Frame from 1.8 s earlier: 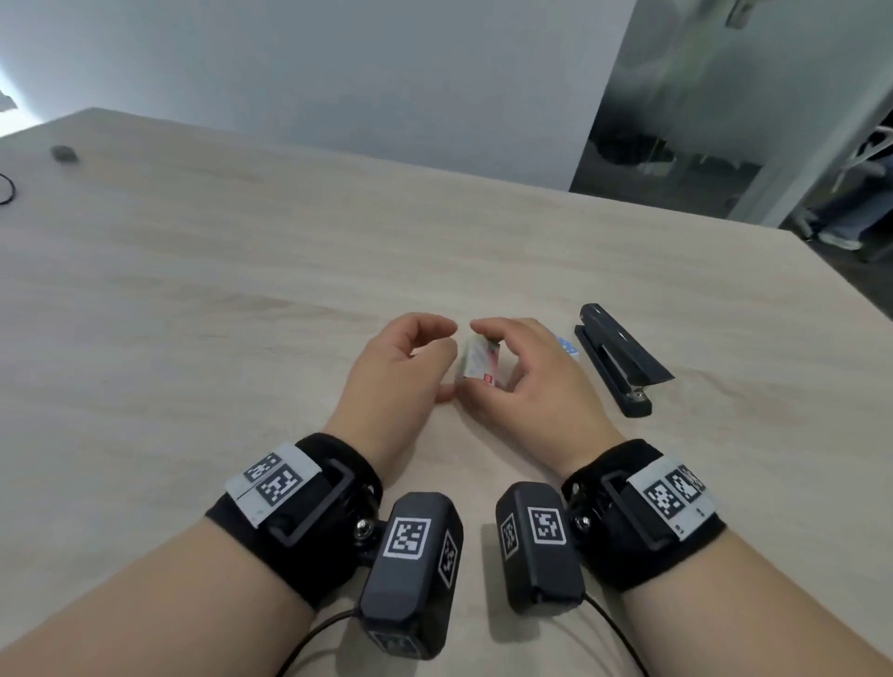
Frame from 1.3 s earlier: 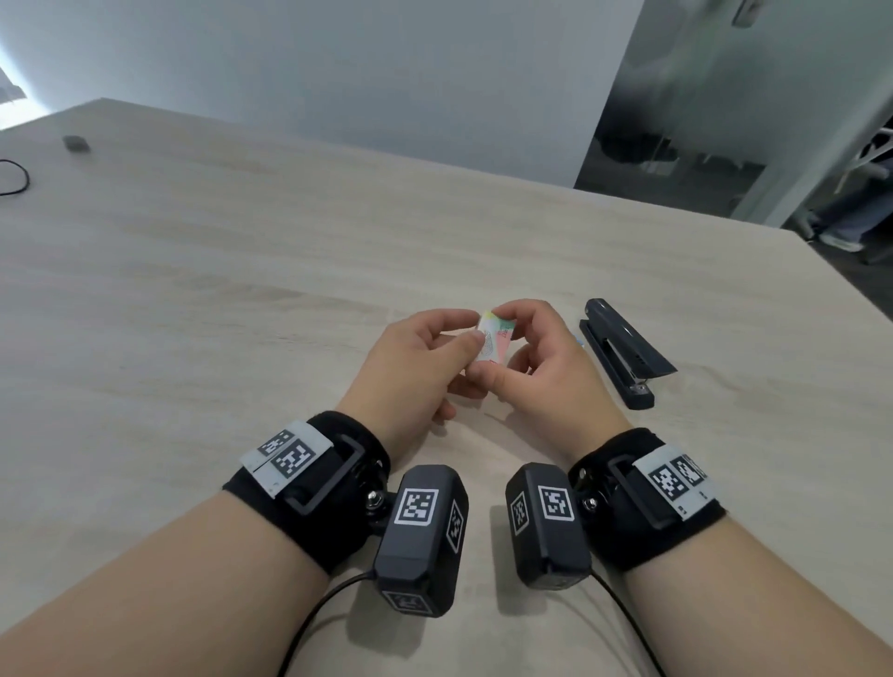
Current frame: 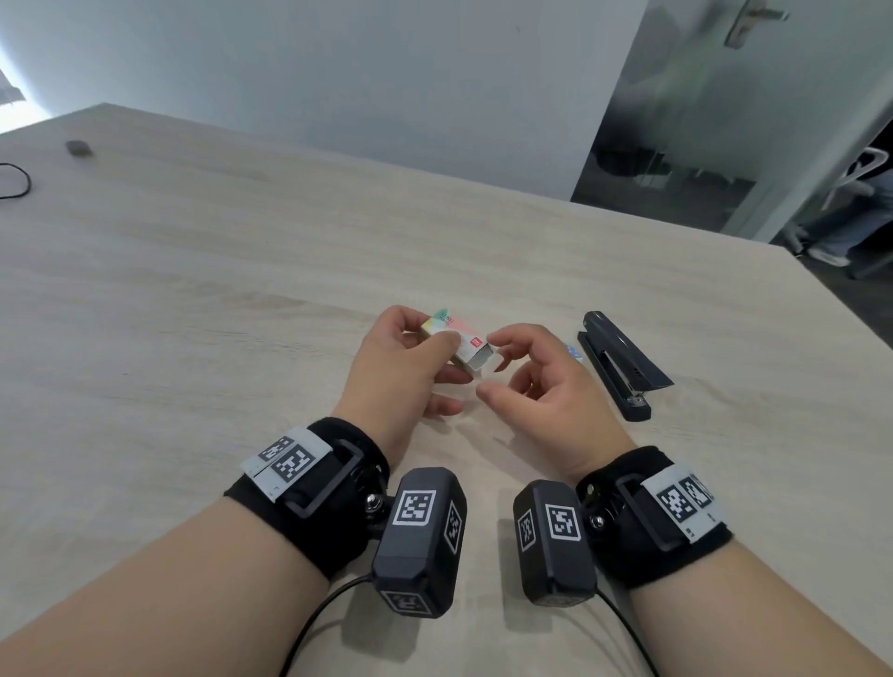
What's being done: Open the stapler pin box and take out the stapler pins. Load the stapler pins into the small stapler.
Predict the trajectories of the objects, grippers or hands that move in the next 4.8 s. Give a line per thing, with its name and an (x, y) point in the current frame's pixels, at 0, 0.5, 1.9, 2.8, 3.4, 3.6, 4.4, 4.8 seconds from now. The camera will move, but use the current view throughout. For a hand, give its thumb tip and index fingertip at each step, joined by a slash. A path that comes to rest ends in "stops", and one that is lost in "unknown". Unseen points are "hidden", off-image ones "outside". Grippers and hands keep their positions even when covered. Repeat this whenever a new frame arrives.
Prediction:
small cardboard staple box: (460, 339) (462, 341) (453, 373) (453, 385) hidden hidden hidden hidden
small white and blue stapler: (573, 352) (573, 352) (573, 352) (570, 357) (503, 340) (491, 351) (470, 331) (464, 327)
silver staple strip: hidden hidden (479, 394) (499, 389) hidden hidden (496, 386) (495, 385)
left hand: (453, 335)/(438, 328) (453, 335)/(441, 333) (448, 355)/(438, 339) (447, 349)/(457, 338) (485, 351)/(482, 320) (477, 348)/(489, 319) (453, 339)/(465, 325) (451, 333)/(462, 324)
right hand: (479, 385)/(487, 345) (499, 360)/(502, 377) (482, 401)/(485, 401) (570, 361)/(556, 332) (503, 353)/(516, 339) (487, 368)/(499, 350) (508, 379)/(496, 375) (498, 390)/(499, 389)

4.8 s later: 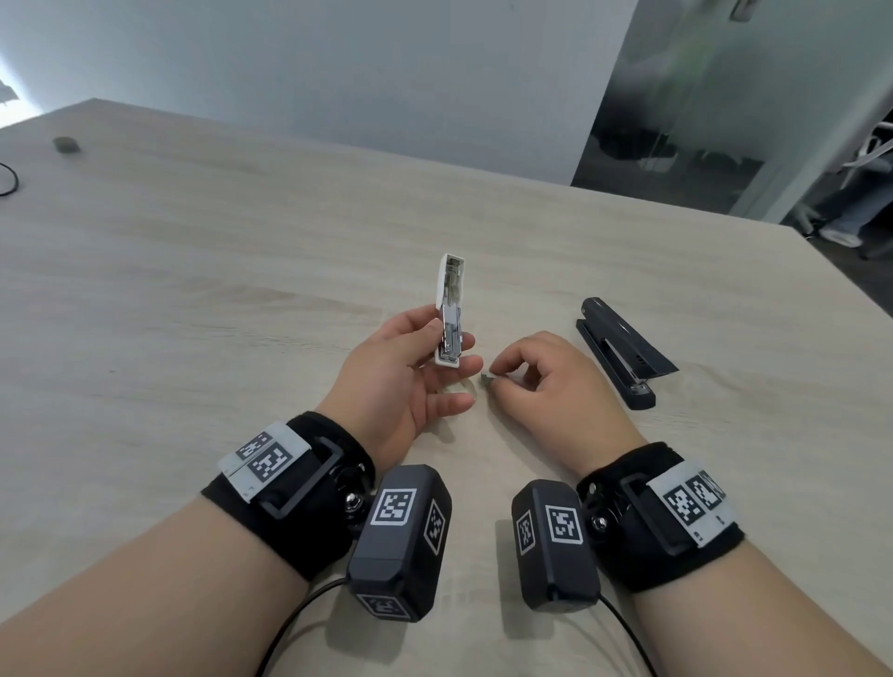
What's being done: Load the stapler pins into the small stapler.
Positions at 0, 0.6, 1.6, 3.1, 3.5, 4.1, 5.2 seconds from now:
small white and blue stapler: (449, 315) (451, 315) (454, 317) (501, 344) (499, 344) (489, 335) (485, 350)
silver staple strip: (490, 375) (485, 394) (502, 383) (501, 350) (501, 353) (478, 367) hidden
left hand: (442, 323)/(453, 313) (442, 323)/(455, 314) (446, 324)/(456, 314) (487, 348)/(497, 346) (486, 349)/(497, 347) (474, 341)/(486, 335) (475, 341)/(499, 341)
right hand: (492, 380)/(493, 380) (507, 393)/(464, 373) (504, 389)/(493, 382) (515, 338)/(509, 334) (514, 340)/(508, 335) (497, 360)/(477, 339) (494, 363)/(496, 341)

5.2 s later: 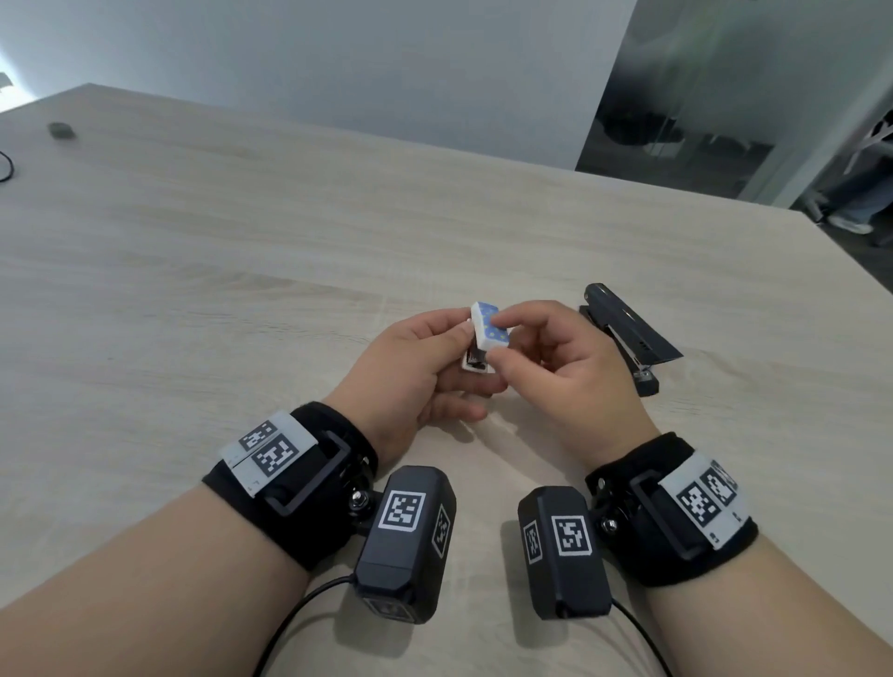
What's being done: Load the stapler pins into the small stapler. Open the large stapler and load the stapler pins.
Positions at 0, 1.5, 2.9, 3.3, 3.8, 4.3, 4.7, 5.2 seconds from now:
small white and blue stapler: (486, 335) (542, 345) hidden (553, 348) (553, 348) (553, 348) (553, 348) hidden
large black stapler: (628, 336) (628, 336) (470, 321) (501, 312) (543, 359) (450, 300) stops
left hand: (476, 326)/(500, 327) (458, 316)/(477, 325) (453, 302)/(491, 315) (474, 320)/(479, 369) (499, 361)/(525, 401) (443, 304)/(473, 310) stops
right hand: (495, 348)/(497, 326) (530, 358)/(525, 314) (455, 371)/(482, 284) (641, 272)/(633, 267) (651, 287)/(649, 252) (536, 343)/(524, 331) (481, 381)/(479, 380) (510, 361)/(491, 345)

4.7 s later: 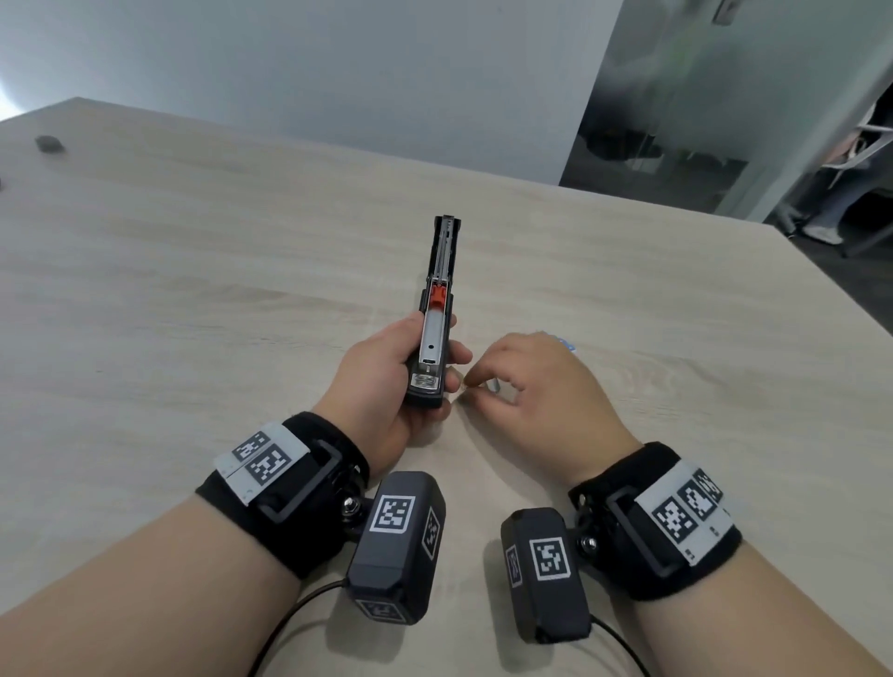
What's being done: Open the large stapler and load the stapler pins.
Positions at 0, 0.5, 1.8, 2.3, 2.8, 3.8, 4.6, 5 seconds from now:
large black stapler: (437, 311) (443, 314) (478, 329) (454, 320) (459, 321) (475, 328) (493, 335) (523, 361)
silver staple strip: hidden hidden (470, 360) (448, 355) (452, 358) (462, 377) (464, 392) (470, 418)
silver staple strip: (493, 385) hidden hidden hidden hidden (469, 349) (479, 361) (497, 388)
left hand: (434, 316)/(459, 321) (432, 316)/(461, 326) (459, 332)/(485, 355) (439, 321)/(468, 334) (440, 322)/(471, 336) (455, 331)/(485, 353) (465, 338)/(502, 356) (490, 360)/(514, 389)
right hand: (469, 389)/(467, 388) (496, 370)/(478, 355) (485, 349)/(474, 351) (491, 368)/(475, 360) (507, 369)/(491, 362) (484, 341)/(478, 340) (546, 310)/(535, 289) (595, 300)/(560, 297)

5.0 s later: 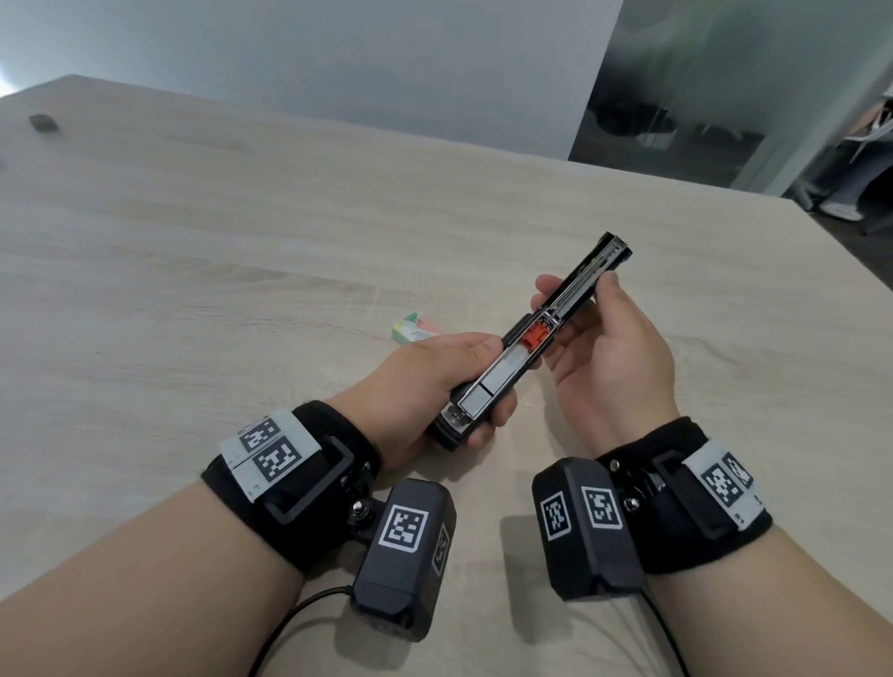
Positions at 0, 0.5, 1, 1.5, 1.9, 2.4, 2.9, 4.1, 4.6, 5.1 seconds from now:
large black stapler: (530, 341) (497, 330) (478, 348) (472, 353) (471, 346) (497, 332) (524, 334) (485, 327) stops
silver staple strip: (476, 399) (471, 373) hidden hidden hidden hidden hidden (468, 348) (468, 352) (468, 356)
silver staple strip: (504, 368) (485, 351) hidden hidden hidden hidden hidden (477, 334) (475, 342) (475, 348)
left hand: (496, 339)/(521, 370) (474, 325)/(508, 354) (478, 291)/(520, 332) (474, 294)/(505, 336) (465, 333)/(484, 348) (492, 312)/(488, 352) (498, 318)/(508, 347) (483, 312)/(494, 334) (494, 321)/(502, 341) (487, 323)/(499, 342)
right hand: (606, 277)/(570, 274) (532, 302)/(521, 263) (511, 334)/(477, 290) (493, 359)/(471, 293) (500, 324)/(490, 278) (556, 285)/(523, 279) (623, 259)/(579, 286) (484, 340)/(476, 325) (484, 345)/(466, 328) (488, 355)/(474, 339)

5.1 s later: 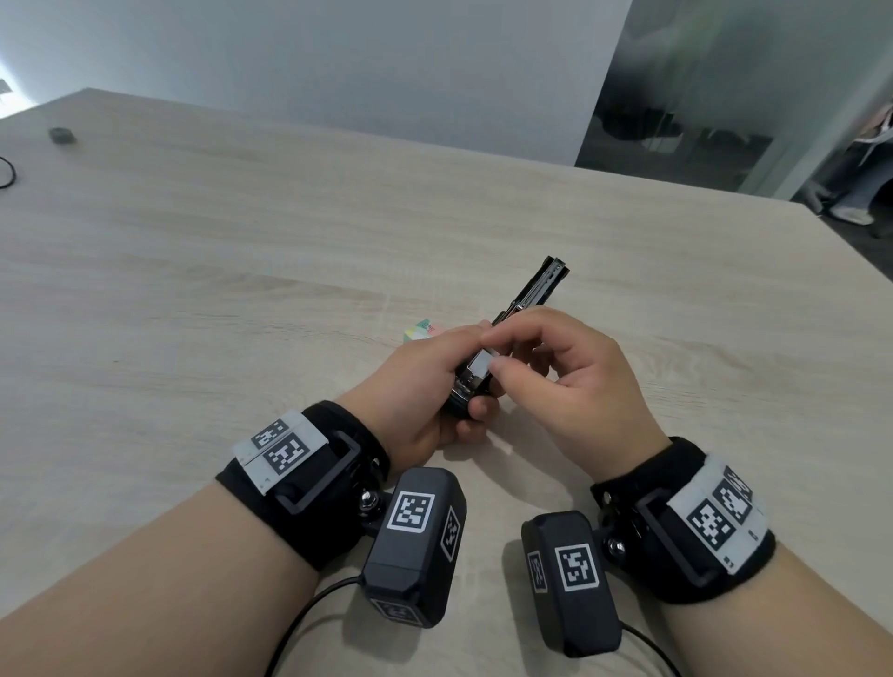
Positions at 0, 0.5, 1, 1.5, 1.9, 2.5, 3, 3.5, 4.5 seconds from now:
silver staple strip: (487, 356) (492, 354) (488, 347) (494, 341) (500, 342) (499, 348) (497, 353) (509, 338) (541, 325)
left hand: (497, 331)/(510, 350) (493, 324)/(507, 345) (501, 328)/(506, 352) (497, 353)/(512, 348) (492, 364)/(527, 330) (506, 337)/(517, 337) (498, 343)/(532, 338) (503, 335)/(523, 343) (494, 354)/(527, 325)
right hand: (499, 363)/(485, 348) (515, 361)/(505, 358) (502, 350)/(497, 358) (512, 345)/(504, 350) (527, 330)/(516, 333) (519, 334)/(511, 358) (515, 351)/(507, 352) (524, 338)/(517, 345) (566, 330)/(560, 329)

